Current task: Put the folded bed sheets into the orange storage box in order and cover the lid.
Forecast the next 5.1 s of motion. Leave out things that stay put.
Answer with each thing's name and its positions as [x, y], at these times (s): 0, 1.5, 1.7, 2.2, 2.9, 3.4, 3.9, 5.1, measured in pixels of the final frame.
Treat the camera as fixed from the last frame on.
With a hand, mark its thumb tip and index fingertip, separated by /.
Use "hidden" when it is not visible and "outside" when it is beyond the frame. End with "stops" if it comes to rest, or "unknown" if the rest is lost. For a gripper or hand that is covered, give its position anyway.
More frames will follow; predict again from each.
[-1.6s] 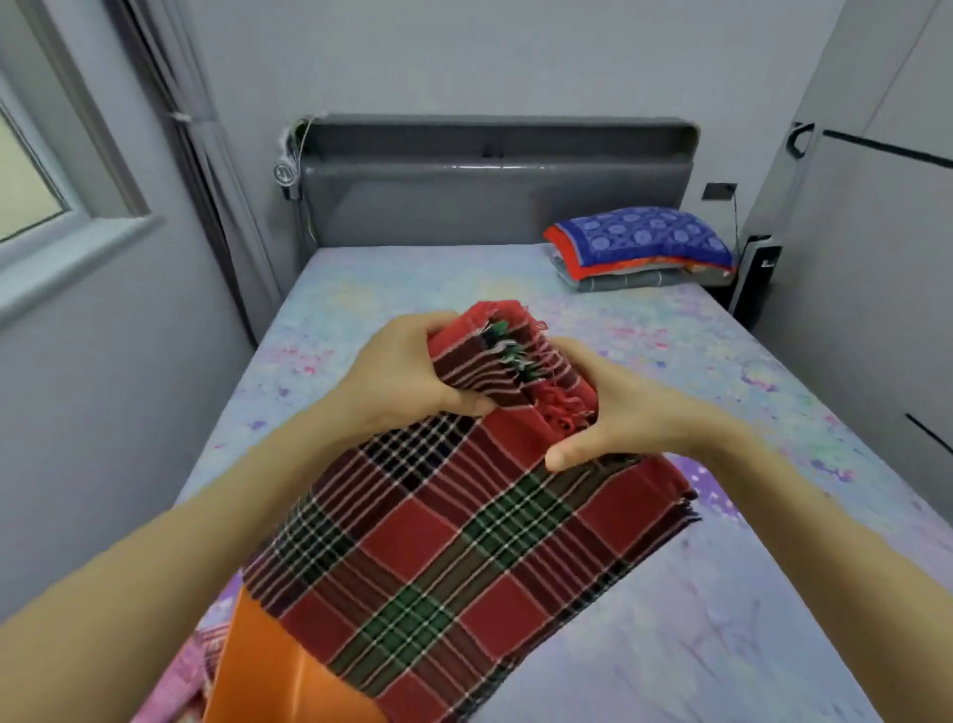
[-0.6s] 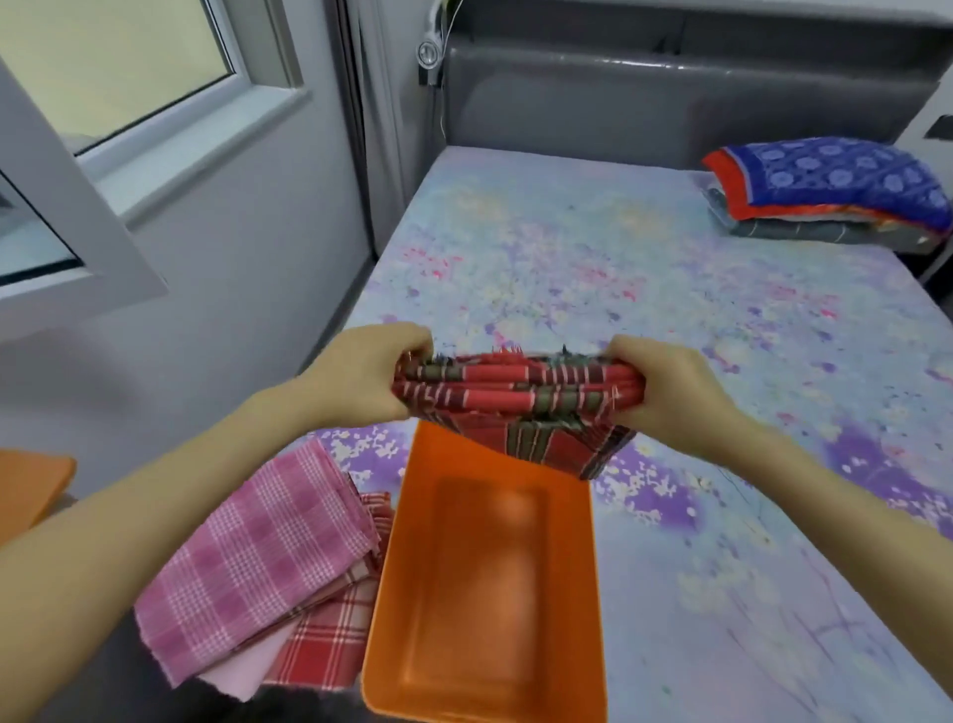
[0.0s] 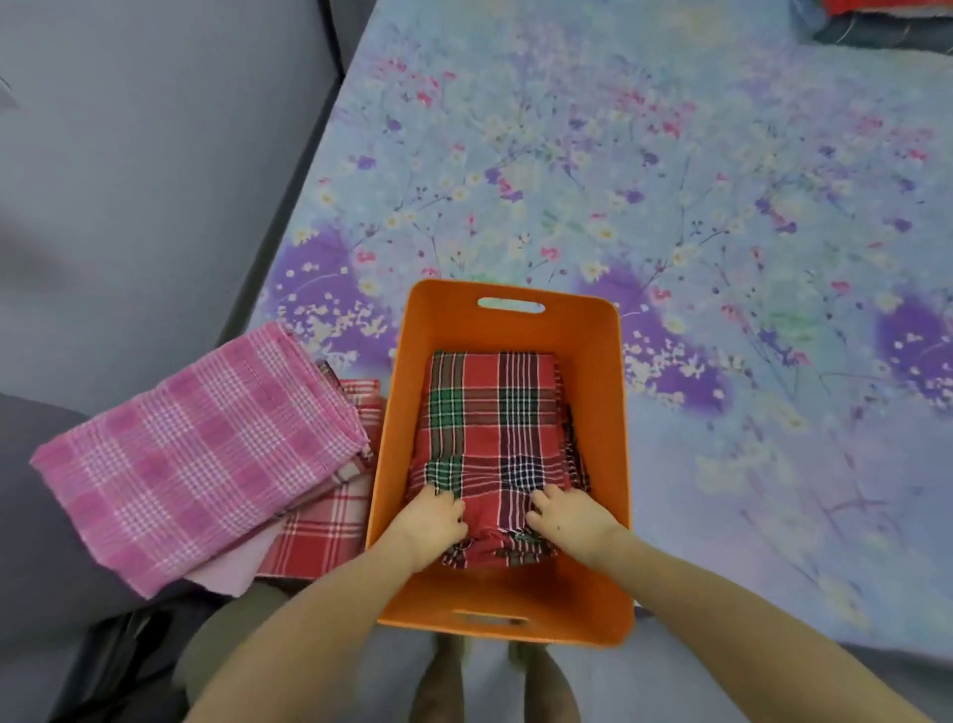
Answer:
red and green tartan sheet: [493, 452] [481, 490] stops
pink plaid sheet: [201, 452] [201, 452] [201, 452] [213, 451] [259, 355] [498, 383] [497, 403] [498, 405]
red plaid sheet with yellow and black stripes: [340, 474] [340, 474] [340, 474] [340, 474] [340, 474] [340, 474] [340, 474] [257, 459]
left hand: [438, 524]/[453, 517] [478, 392]/[481, 387] [324, 397]/[335, 394] [122, 510]/[162, 531] [113, 382]/[121, 386] [424, 392]/[416, 368] [466, 380]/[460, 347] [169, 522]/[179, 542]
right hand: [563, 519]/[539, 509] [499, 400]/[509, 379] [396, 395]/[406, 377] [311, 417]/[339, 416] [398, 379]/[403, 389] [562, 455]/[567, 434] [502, 387]/[515, 357] [311, 429]/[347, 403]

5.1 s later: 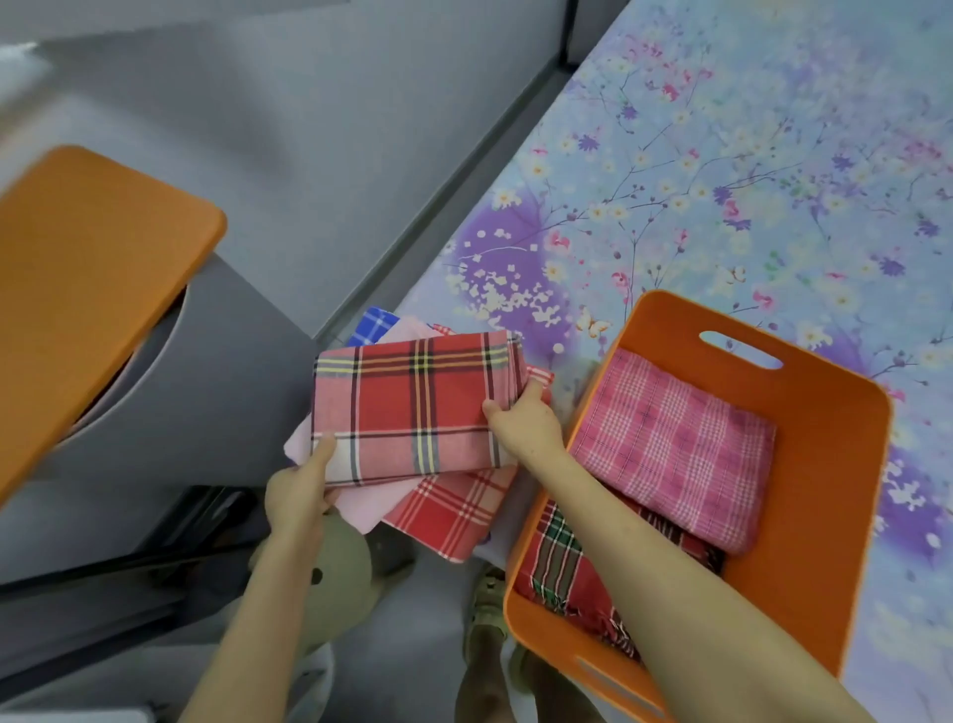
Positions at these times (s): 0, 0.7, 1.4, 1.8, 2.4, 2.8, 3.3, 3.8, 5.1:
red plaid sheet with yellow and black stripes: [417, 405] [639, 447] [617, 568] [600, 569] [601, 592] stops
plain pale pink sheet: [372, 499] [372, 499] [372, 499] [372, 499] [372, 499] [388, 418] [354, 424] [703, 399] [685, 433]
left hand: [336, 437]/[334, 457] [564, 437]/[530, 407] [580, 546]/[604, 495] [565, 583]/[608, 505] [478, 386]/[478, 388] [340, 441]/[354, 479] [297, 444]/[323, 465] [607, 359]/[575, 338] [676, 378]/[671, 370]
right hand: [488, 399]/[523, 385] [777, 541]/[858, 482] [710, 648]/[717, 606] [648, 632]/[669, 540] [595, 399]/[596, 384] [440, 369]/[477, 373] [395, 387]/[427, 356] [754, 471]/[779, 474] [734, 435]/[740, 421]

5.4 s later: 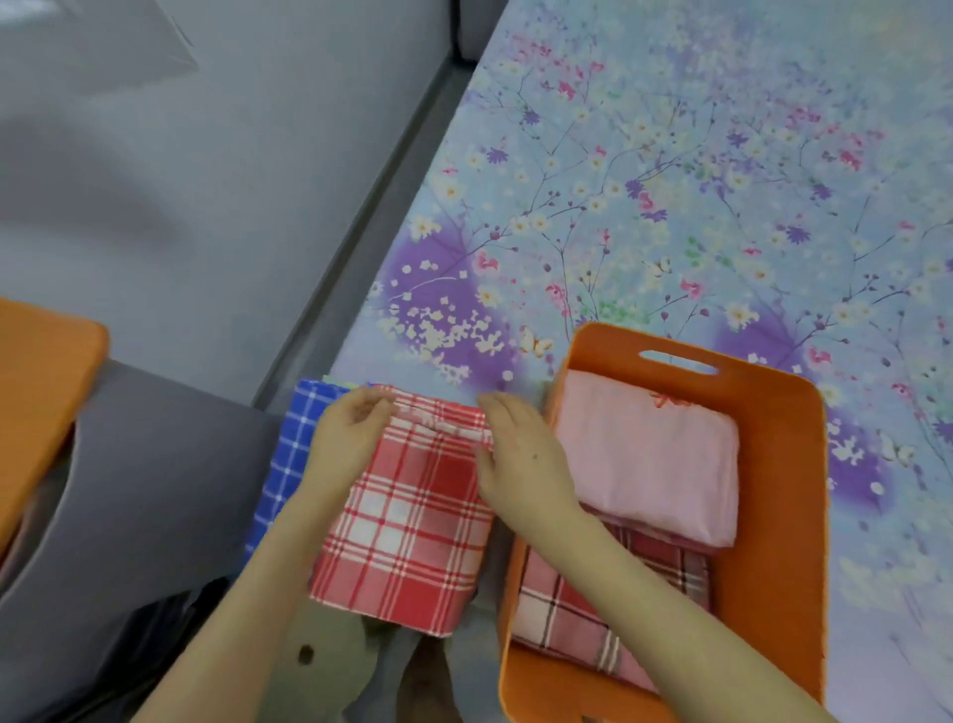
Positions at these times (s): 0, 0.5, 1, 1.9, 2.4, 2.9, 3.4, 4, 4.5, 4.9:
red and white plaid sheet: [410, 514] [392, 507] [304, 531] [663, 605] [633, 594] [610, 593] [617, 586] stops
blue checked sheet: [290, 455] [290, 455] [290, 455] [290, 455] [290, 455] [290, 455] [290, 455] [340, 481] [309, 485] [535, 371]
left hand: [388, 401]/[401, 397] [259, 465]/[270, 461] [323, 572]/[371, 641] [578, 564]/[574, 551] [584, 554]/[590, 495] [521, 625]/[576, 517] [614, 551]/[613, 518] [285, 539]/[286, 554] [252, 528]/[274, 532] [416, 389]/[404, 393]
right hand: [483, 435]/[485, 394] [451, 446]/[484, 436] [333, 463]/[345, 438] [735, 628]/[734, 613] [670, 562]/[674, 520] [625, 653]/[653, 558] [645, 557]/[658, 540] [359, 421]/[424, 398] [348, 443]/[361, 437] [666, 450]/[691, 457]

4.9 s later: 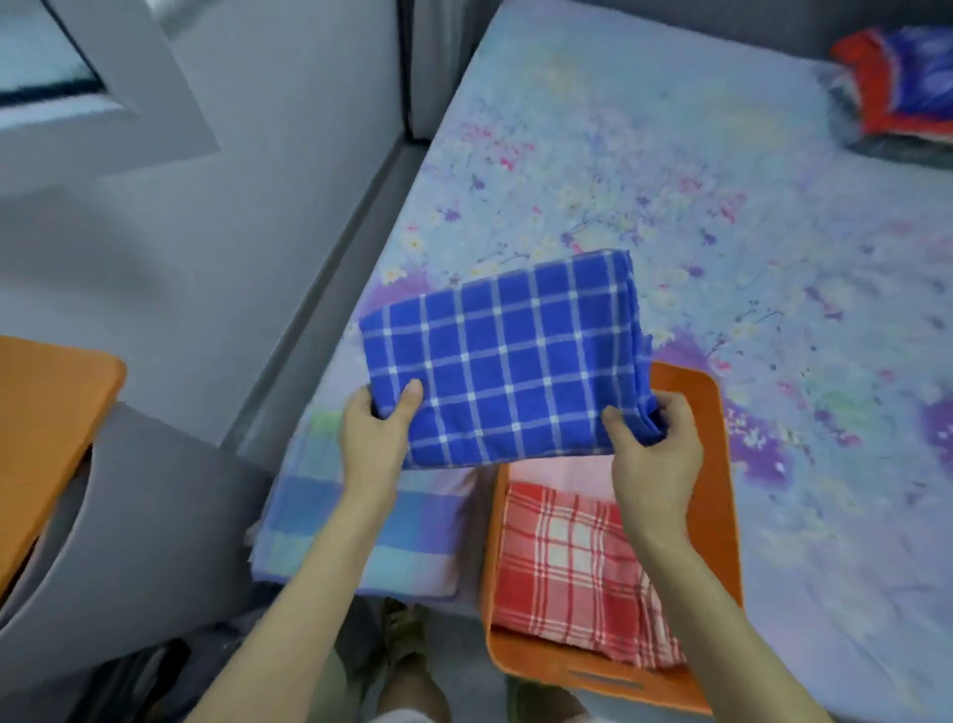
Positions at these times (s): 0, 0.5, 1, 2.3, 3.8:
blue checked sheet: [509, 361] [614, 433] [597, 436] [616, 385] [616, 385]
pastel multicolor checked sheet: [372, 514] [372, 514] [372, 514] [385, 497] [658, 366]
left hand: [421, 378]/[409, 385] [574, 416]/[549, 412] [578, 414]/[556, 398] [310, 506]/[274, 521] [540, 311]/[495, 310]
right hand: [608, 409]/[625, 410] [670, 487]/[674, 478] [631, 401]/[627, 409] [433, 462]/[437, 422] [771, 390]/[883, 383]

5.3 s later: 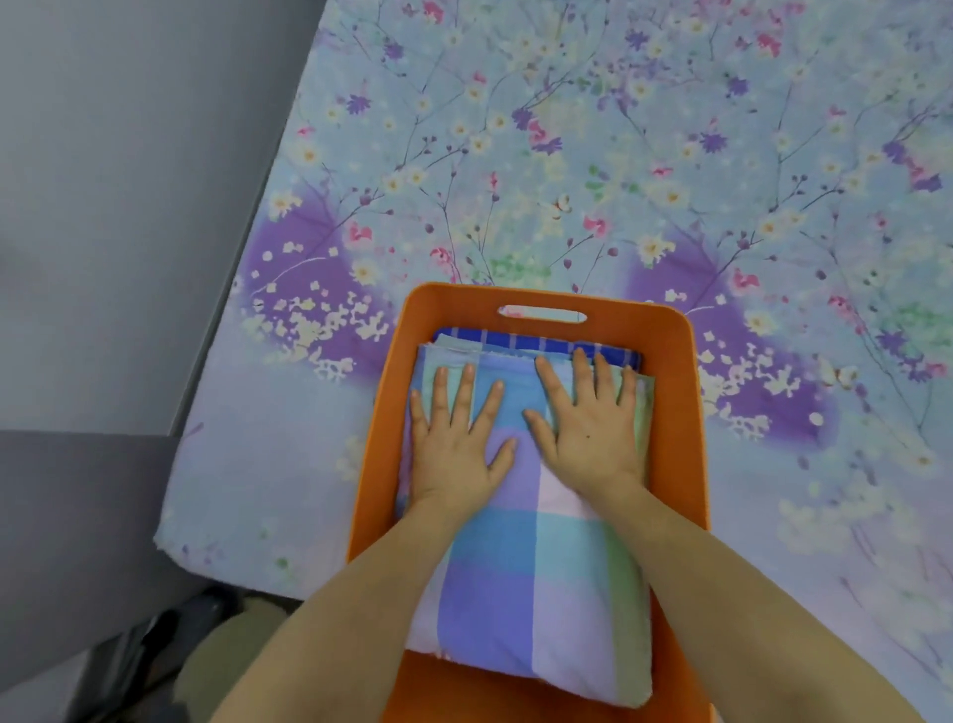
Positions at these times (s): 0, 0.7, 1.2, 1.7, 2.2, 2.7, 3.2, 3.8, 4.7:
pastel multicolor checked sheet: [529, 514] [490, 549] [490, 549] [490, 549] [490, 549] hidden hidden hidden hidden
orange box lid: outside outside outside outside outside [543, 686] [522, 612] [542, 603] [571, 615]
left hand: [509, 436]/[491, 382] [74, 565]/[94, 524] outside outside outside [383, 693]/[357, 612] [385, 652]/[348, 607] [396, 634]/[343, 635] [415, 647]/[375, 608]
right hand: [531, 407]/[546, 364] [68, 549]/[105, 520] outside outside outside outside outside/[697, 690] outside/[707, 679] outside/[707, 692]

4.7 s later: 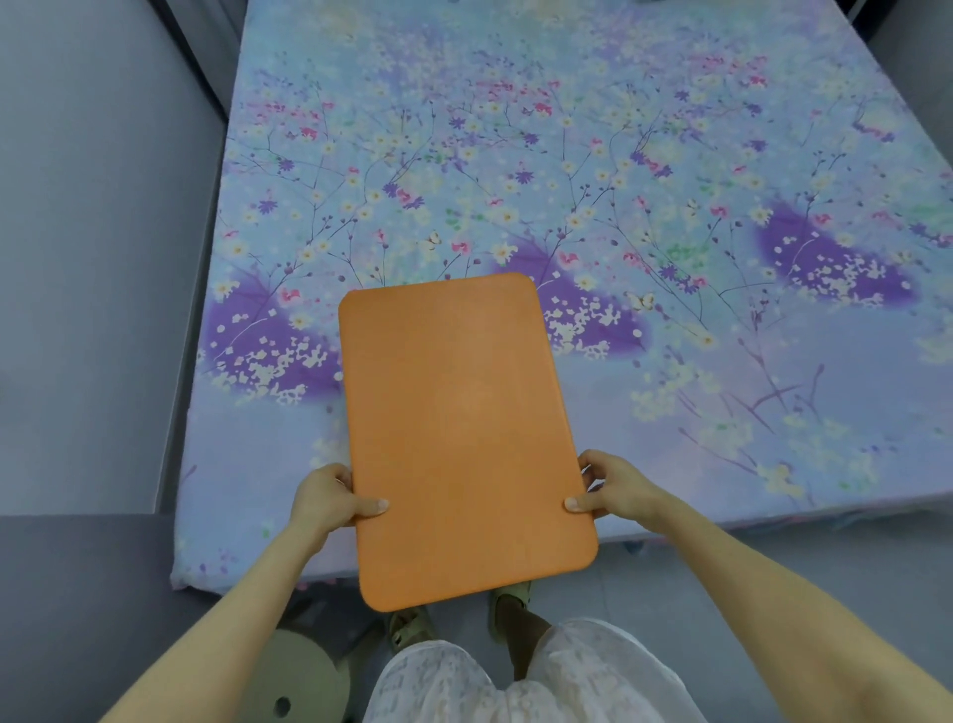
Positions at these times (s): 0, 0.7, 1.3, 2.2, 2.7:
orange box lid: [465, 440] [451, 431] [432, 375] [435, 350] [443, 415]
left hand: [387, 508]/[357, 493] [360, 376]/[347, 378] [346, 295]/[356, 304] [370, 283]/[364, 302] [365, 395]/[367, 421]
right hand: [564, 505]/[572, 482] [522, 344]/[527, 340] [502, 264]/[498, 284] [485, 258]/[499, 278] [520, 361]/[522, 390]

